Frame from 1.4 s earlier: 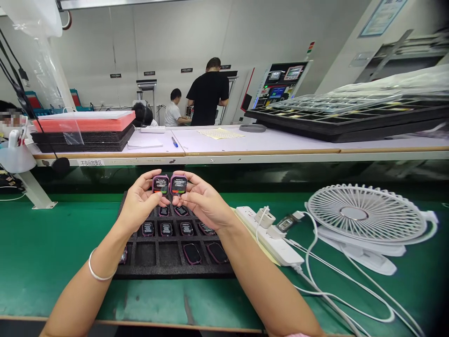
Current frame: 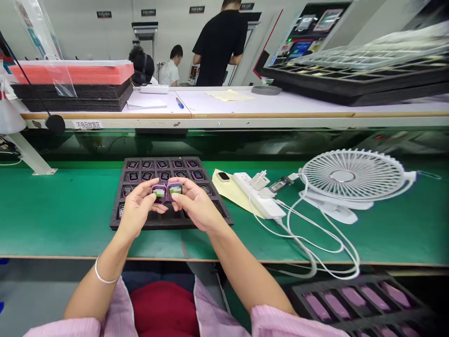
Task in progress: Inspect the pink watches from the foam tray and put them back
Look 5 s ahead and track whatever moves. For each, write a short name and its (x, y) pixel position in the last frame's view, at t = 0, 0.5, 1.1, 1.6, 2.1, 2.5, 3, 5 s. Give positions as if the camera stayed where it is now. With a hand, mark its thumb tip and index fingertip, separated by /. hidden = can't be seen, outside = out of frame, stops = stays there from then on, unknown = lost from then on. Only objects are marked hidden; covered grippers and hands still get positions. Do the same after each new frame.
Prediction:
pink smartwatch: (159, 193) (159, 117) outside outside (156, 208) (155, 217) (158, 218) hidden
pink smartwatch: (175, 191) (181, 120) outside outside (173, 206) (172, 216) (174, 217) (182, 172)
left hand: (159, 194)/(159, 179) (156, 123)/(156, 100) (170, 23)/outside (175, 28)/outside (164, 215)/(155, 190) (164, 219)/(156, 202) (162, 218)/(157, 203) unknown
right hand: (170, 195)/(169, 182) (187, 108)/(177, 103) (204, 8)/outside (199, 12)/outside (173, 218)/(168, 194) (172, 219)/(167, 204) (172, 219)/(169, 207) (194, 166)/(185, 162)

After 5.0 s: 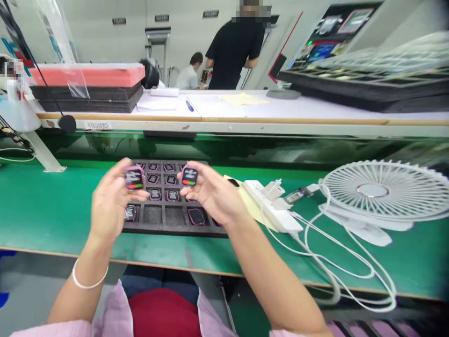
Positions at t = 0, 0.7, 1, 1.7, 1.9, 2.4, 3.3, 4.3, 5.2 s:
pink smartwatch: hidden (162, 192) (163, 192) (161, 194) (161, 192) (154, 213) stops
pink smartwatch: (189, 176) (179, 186) (181, 187) (180, 190) (179, 189) (174, 214) hidden (177, 213) (177, 213)
pink smartwatch: (196, 216) (196, 216) (196, 216) hidden hidden hidden (198, 206) (160, 188) (159, 187)
pink smartwatch: (221, 217) (221, 217) (221, 217) (221, 217) (221, 217) (221, 217) (217, 213) (174, 187) (175, 187)
right hand: (203, 170)/(193, 165) (178, 196)/(177, 179) (180, 197)/(177, 180) (182, 190)/(176, 181) (178, 200)/(176, 179) (175, 219)/(168, 201) (215, 212)/(216, 212) (176, 193)/(170, 182) (179, 192)/(170, 182)

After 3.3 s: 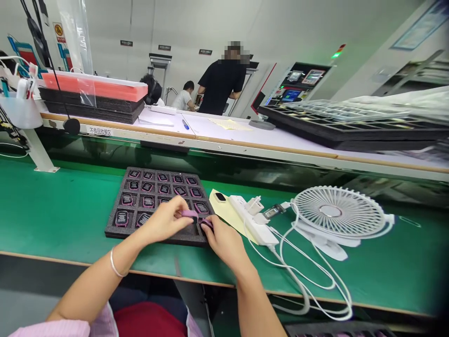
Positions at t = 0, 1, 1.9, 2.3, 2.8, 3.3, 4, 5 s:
pink smartwatch: (189, 214) (156, 193) (156, 193) (157, 192) (158, 192) stops
pink smartwatch: (206, 223) (170, 193) (171, 194) (173, 193) (176, 193) stops
left hand: (190, 219)/(187, 213) (159, 198)/(159, 185) (161, 199)/(160, 184) (162, 198)/(160, 184) (164, 197)/(162, 183) (166, 199)/(165, 184) (165, 198)/(164, 182) (163, 188)/(158, 182)
right hand: (205, 222)/(205, 222) (172, 200)/(166, 190) (174, 199)/(166, 189) (177, 199)/(167, 189) (180, 198)/(169, 188) (181, 199)/(170, 189) (180, 200)/(170, 189) (178, 190)/(172, 187)

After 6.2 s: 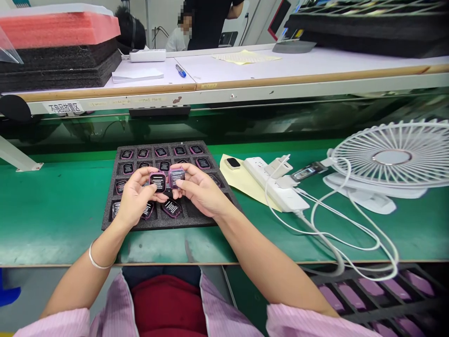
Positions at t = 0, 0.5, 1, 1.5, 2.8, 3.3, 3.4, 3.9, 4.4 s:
pink smartwatch: (158, 182) (156, 180) (161, 184) (159, 184) (156, 182) (149, 184) (146, 185) (135, 188) (156, 180)
pink smartwatch: (177, 178) (175, 179) (178, 181) (176, 180) (173, 173) (190, 332) (183, 267) (174, 184) (178, 177)
left hand: (159, 185)/(154, 172) (161, 187)/(154, 170) (159, 184)/(157, 173) (159, 184)/(156, 174) (169, 197)/(159, 167) unknown
right hand: (174, 183)/(171, 169) (173, 190)/(170, 170) (173, 180)/(171, 172) (171, 187)/(169, 173) (173, 186)/(171, 161) outside/(158, 303) unknown

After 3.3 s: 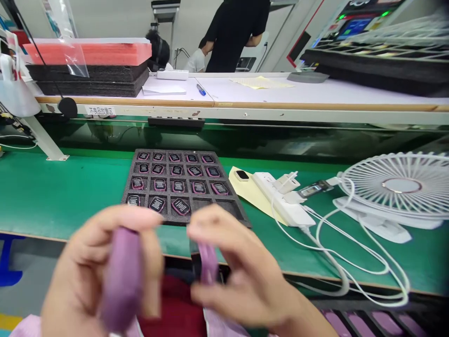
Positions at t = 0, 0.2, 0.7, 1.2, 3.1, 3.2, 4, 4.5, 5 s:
pink smartwatch: (170, 176) (169, 176) (163, 174) (173, 177) hidden hidden (149, 106) (185, 131) (187, 129)
pink smartwatch: (206, 264) (201, 230) (193, 177) (192, 177) hidden hidden hidden (209, 128) (210, 127)

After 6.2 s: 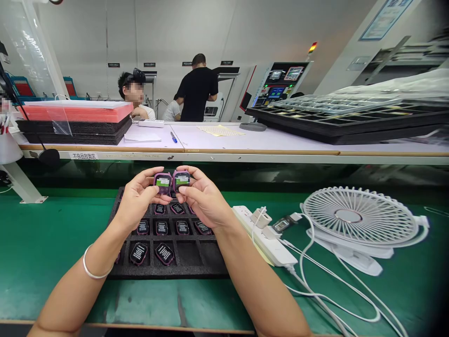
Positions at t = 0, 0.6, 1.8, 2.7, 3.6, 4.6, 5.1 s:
pink smartwatch: (163, 183) (159, 189) (150, 206) (141, 77) (144, 256) (149, 256) hidden
pink smartwatch: (182, 181) (180, 191) (169, 207) (182, 70) (163, 257) (167, 256) hidden
left hand: (162, 188)/(163, 169) (157, 199)/(159, 171) (148, 217)/(148, 187) (161, 100)/(140, 36) (153, 263)/(146, 237) (154, 264)/(148, 238) unknown
right hand: (178, 189)/(178, 170) (185, 185)/(176, 177) (173, 197)/(166, 192) (184, 99)/(176, 44) (162, 265)/(159, 243) (162, 267)/(163, 242) unknown

